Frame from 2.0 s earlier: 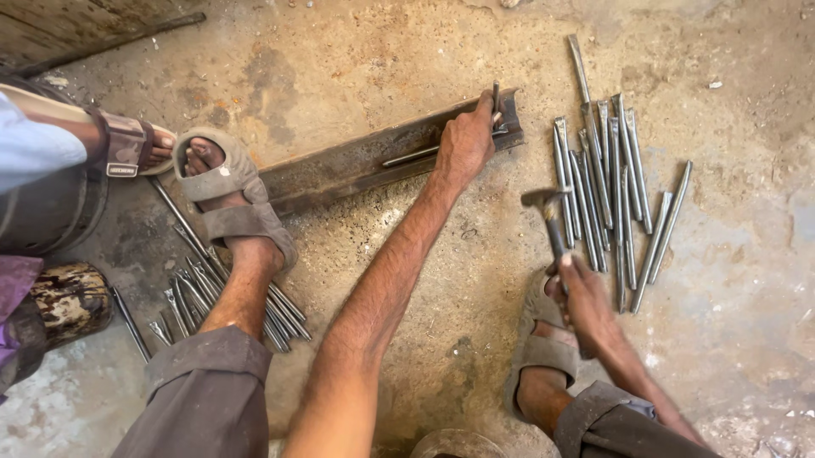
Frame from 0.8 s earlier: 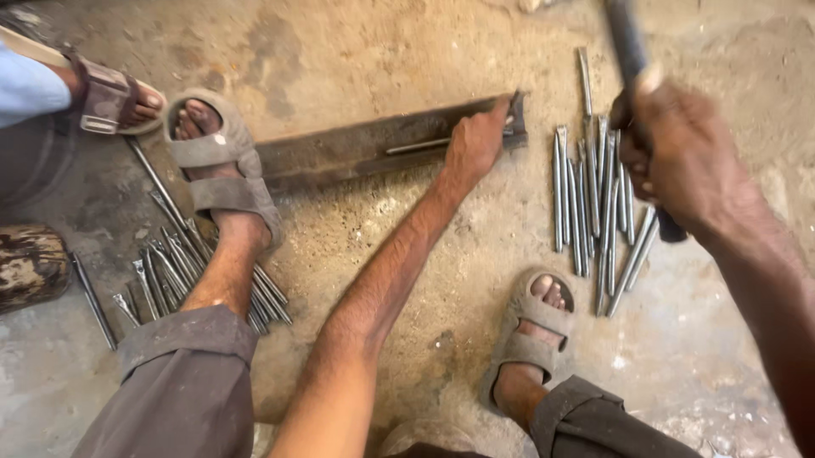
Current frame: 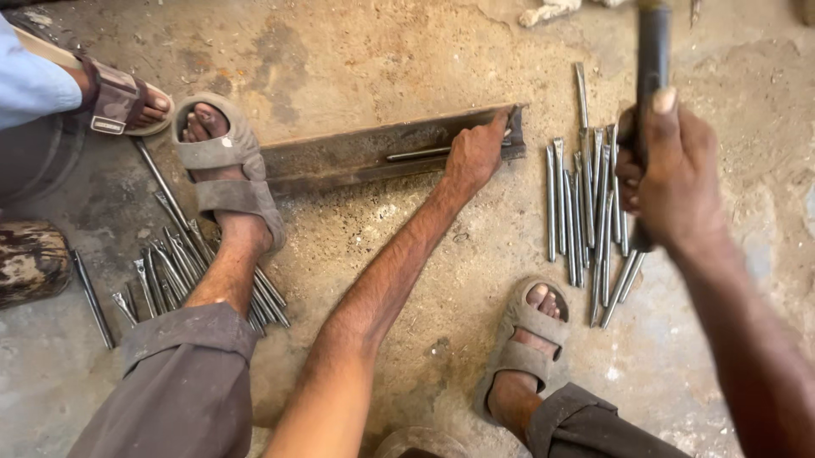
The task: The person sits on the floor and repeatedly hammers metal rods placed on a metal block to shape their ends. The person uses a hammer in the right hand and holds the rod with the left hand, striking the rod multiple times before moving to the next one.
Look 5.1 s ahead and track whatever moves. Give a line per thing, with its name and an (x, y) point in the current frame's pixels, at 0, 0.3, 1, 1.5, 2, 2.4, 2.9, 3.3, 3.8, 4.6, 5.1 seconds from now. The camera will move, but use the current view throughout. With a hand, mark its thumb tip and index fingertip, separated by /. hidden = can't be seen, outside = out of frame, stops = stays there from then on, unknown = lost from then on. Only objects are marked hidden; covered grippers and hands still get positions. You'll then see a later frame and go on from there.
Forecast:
hammer: (652, 79) (628, 102) (598, 262) (564, 305) (557, 310) (566, 315) (613, 275) (615, 238) (605, 251) (573, 281) (572, 281)
small metal punch: (511, 118) (517, 118) (505, 110) (494, 130) (487, 143) (175, 223) (390, 214) (563, 206) (537, 195) (503, 166) (483, 148)
steel rod with flattened end: (448, 150) (448, 150) (448, 150) (477, 144) (460, 156) (195, 240) hidden hidden hidden hidden hidden
steel rod with flattened end: (551, 204) (551, 204) (551, 204) (551, 204) (551, 204) (551, 204) (551, 204) (551, 204) (524, 219) (449, 151) (451, 152)
left hand: (491, 137)/(501, 101) (494, 138)/(510, 97) (499, 124)/(493, 117) (480, 150)/(477, 121) (458, 152)/(465, 135) (240, 239)/(217, 219) (253, 155)/(226, 150) (547, 227)/(535, 211) (569, 224)/(544, 215) (464, 151)/(477, 129) (459, 151)/(470, 130)
right hand: (637, 112)/(609, 146) (631, 122)/(612, 164) (608, 281)/(595, 308) (579, 320)/(570, 324) (572, 330)/(561, 331) (583, 342)/(575, 337) (601, 306)/(609, 303) (606, 263)/(617, 268) (573, 278)/(575, 289) (558, 299)/(552, 306) (556, 299)/(549, 313)

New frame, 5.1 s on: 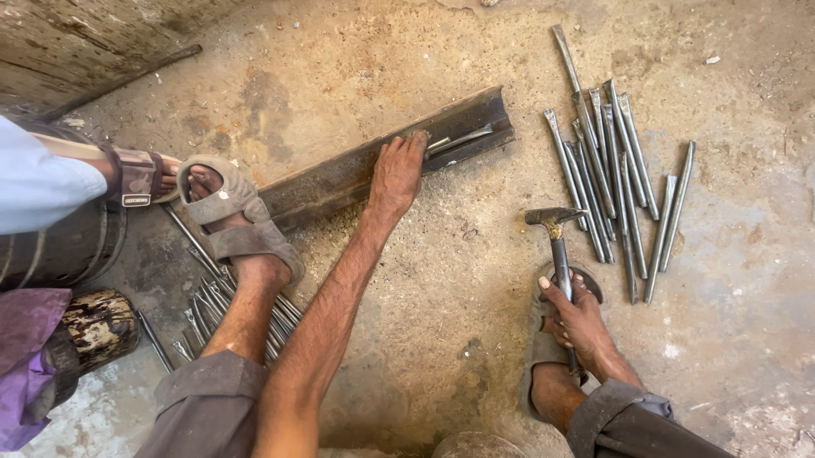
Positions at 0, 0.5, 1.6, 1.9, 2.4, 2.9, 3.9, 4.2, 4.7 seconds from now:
hammer: (560, 262) (553, 264) (555, 262) (555, 257) (563, 254) (565, 254) (555, 255) (550, 183) (490, 98)
small metal punch: (437, 144) (430, 131) (467, 105) (467, 99) (475, 105) (479, 106) (471, 109) (464, 103) (458, 102)
left hand: (413, 152)/(420, 129) (417, 141)/(415, 130) (468, 117)/(474, 106) (467, 113)/(465, 93) (478, 113)/(475, 93) (483, 118)/(478, 93) (472, 118)/(466, 92) (463, 117)/(455, 92) (450, 115)/(448, 82)
right hand: (545, 285)/(545, 300) (537, 287)/(538, 300) (543, 285)/(540, 300) (544, 280)/(541, 296) (552, 278)/(548, 292) (556, 278)/(550, 294) (568, 273)/(543, 296) (562, 208)/(549, 227) (508, 117)/(508, 143)

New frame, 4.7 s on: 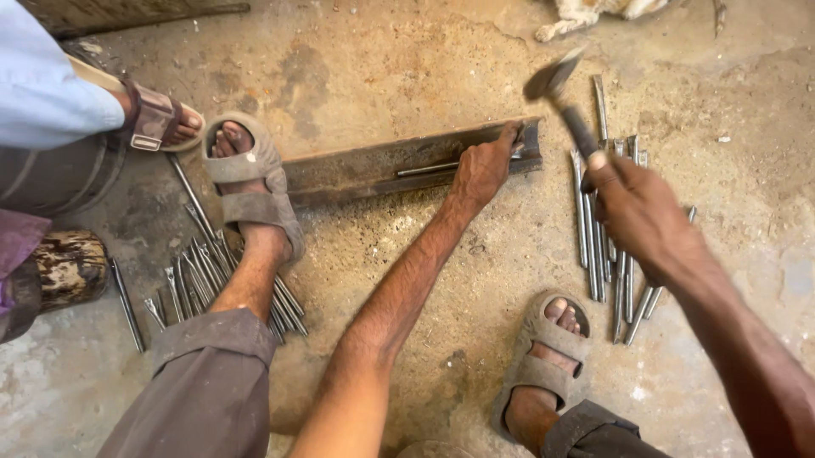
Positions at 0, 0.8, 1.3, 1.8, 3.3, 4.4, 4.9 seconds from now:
hammer: (586, 142) (581, 145) (648, 114) (594, 155) (574, 343) (598, 367) (650, 269)
small metal punch: (518, 132) (517, 131) (522, 133) (522, 131) (493, 158) hidden hidden
left hand: (507, 143)/(514, 112) (498, 140)/(513, 111) (504, 141)/(515, 114) (503, 146)/(519, 118) (485, 184)/(480, 151) (280, 247)/(256, 246) (279, 226)/(273, 212)
right hand: (603, 164)/(588, 185) (595, 167)/(588, 187) (640, 151)/(614, 192) (598, 167)/(589, 201) (590, 364)/(580, 364) (582, 388)/(582, 381) (621, 293)/(629, 295)

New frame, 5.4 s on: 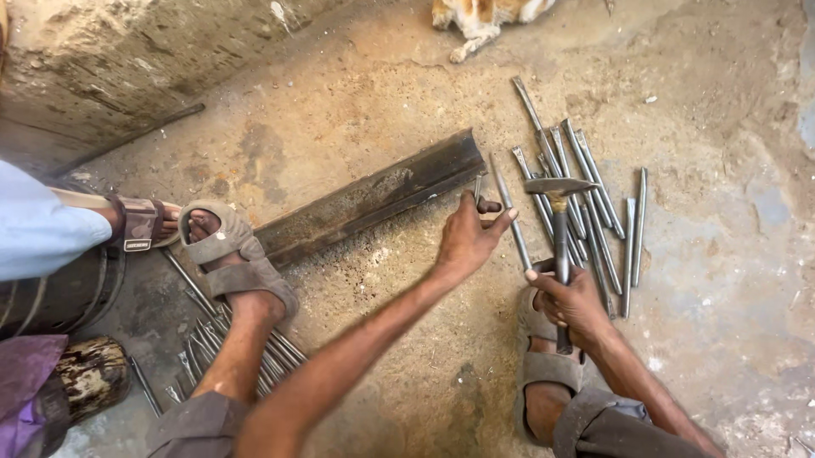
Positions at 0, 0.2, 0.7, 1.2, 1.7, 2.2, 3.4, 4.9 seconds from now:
hammer: (560, 242) (530, 245) (532, 275) (530, 274) (529, 274) (535, 273) (540, 270) (487, 194)
small metal punch: (478, 191) (467, 196) (418, 175) (423, 175) (434, 156) (448, 149) stops
steel rod with flattened end: (511, 214) (493, 215) (408, 186) (416, 185) stops
left hand: (513, 217)/(479, 199) (498, 212)/(482, 208) (401, 184)/(401, 166) (404, 182)/(408, 163) (428, 166)/(440, 176) (447, 159)/(449, 140) (456, 162)/(461, 142) (437, 172)/(445, 143)
right hand: (532, 278)/(534, 278) (503, 284)/(511, 279) (510, 306)/(521, 312) (512, 304)/(522, 310) (512, 301)/(520, 307) (517, 299)/(524, 307) (524, 297)/(530, 306) (503, 210)/(503, 223)

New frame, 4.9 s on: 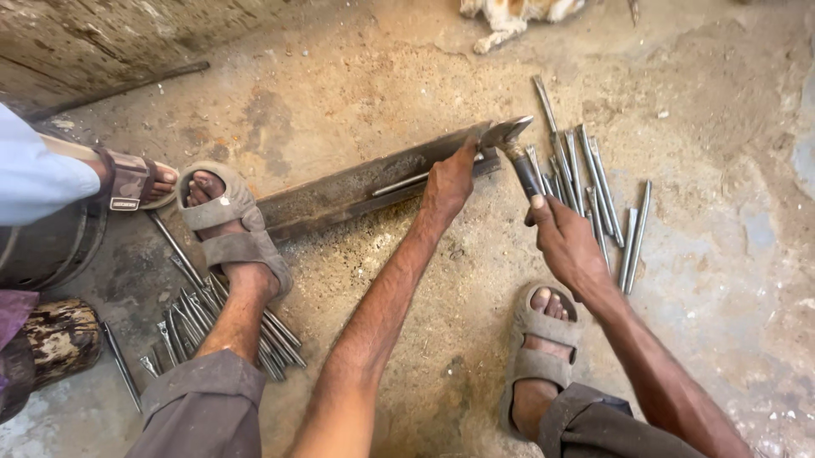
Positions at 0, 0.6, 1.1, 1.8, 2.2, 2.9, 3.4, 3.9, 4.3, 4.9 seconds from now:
hammer: (530, 184) (579, 168) (560, 188) (564, 180) (568, 228) (549, 311) (556, 332) (594, 284) (583, 220) (538, 239)
small metal punch: (481, 140) (484, 145) (482, 145) (485, 148) (453, 139) (437, 157) (399, 175) (90, 338) hidden hidden
steel rod with flattened end: (428, 176) (428, 176) (428, 176) (428, 176) (428, 176) (428, 180) (401, 189) (145, 320) hidden hidden
left hand: (462, 160)/(476, 131) (467, 158)/(478, 131) (465, 160)/(476, 137) (464, 159)/(477, 140) (453, 149)/(457, 143) (435, 186)/(425, 159) (421, 214)/(411, 198) (151, 329)/(135, 329) (240, 310)/(230, 321) (412, 221)/(396, 211)
right hand: (547, 202)/(539, 215) (578, 202)/(558, 209) (557, 200)/(545, 202) (563, 194)/(550, 201) (584, 254)/(564, 280) (562, 329)/(563, 319) (575, 359)/(571, 348) (580, 312)/(596, 303) (568, 242)/(587, 242) (512, 264)/(508, 271)

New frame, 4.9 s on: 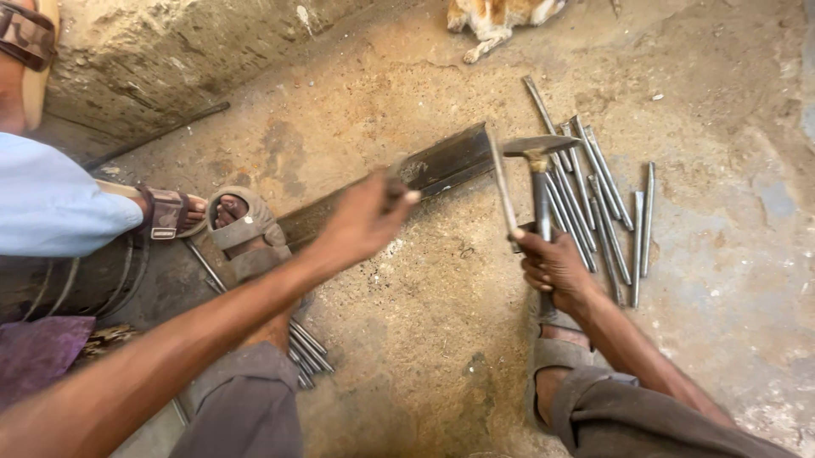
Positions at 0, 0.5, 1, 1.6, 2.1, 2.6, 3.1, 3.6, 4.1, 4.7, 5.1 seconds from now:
hammer: (542, 210) (565, 216) (565, 266) (563, 264) (560, 263) (560, 261) (558, 260) (557, 260) (556, 260) (543, 248) (530, 119)
small metal punch: hidden hidden hidden hidden (444, 137) (452, 136) (459, 136) (458, 138) (458, 138) (464, 138) (466, 140)
steel rod with flattened end: (503, 188) (481, 160) (442, 171) (431, 177) stops
left hand: (416, 198)/(403, 193) (470, 173)/(468, 159) (424, 182)/(436, 159) (413, 185)/(425, 159) (442, 146)/(451, 153) (454, 142)/(448, 128) (462, 149)/(445, 120) (452, 137)/(467, 136) (459, 150)/(445, 120) (456, 153)/(453, 127) (455, 153)/(456, 128)
right hand: (519, 236)/(517, 245) (543, 240)/(546, 243) (552, 290)/(560, 290) (550, 288)/(559, 289) (546, 287)/(555, 289) (547, 287)/(557, 287) (547, 286)/(557, 288) (547, 286)/(558, 284) (545, 284)/(557, 285) (550, 262)/(543, 276) (538, 148)/(524, 167)

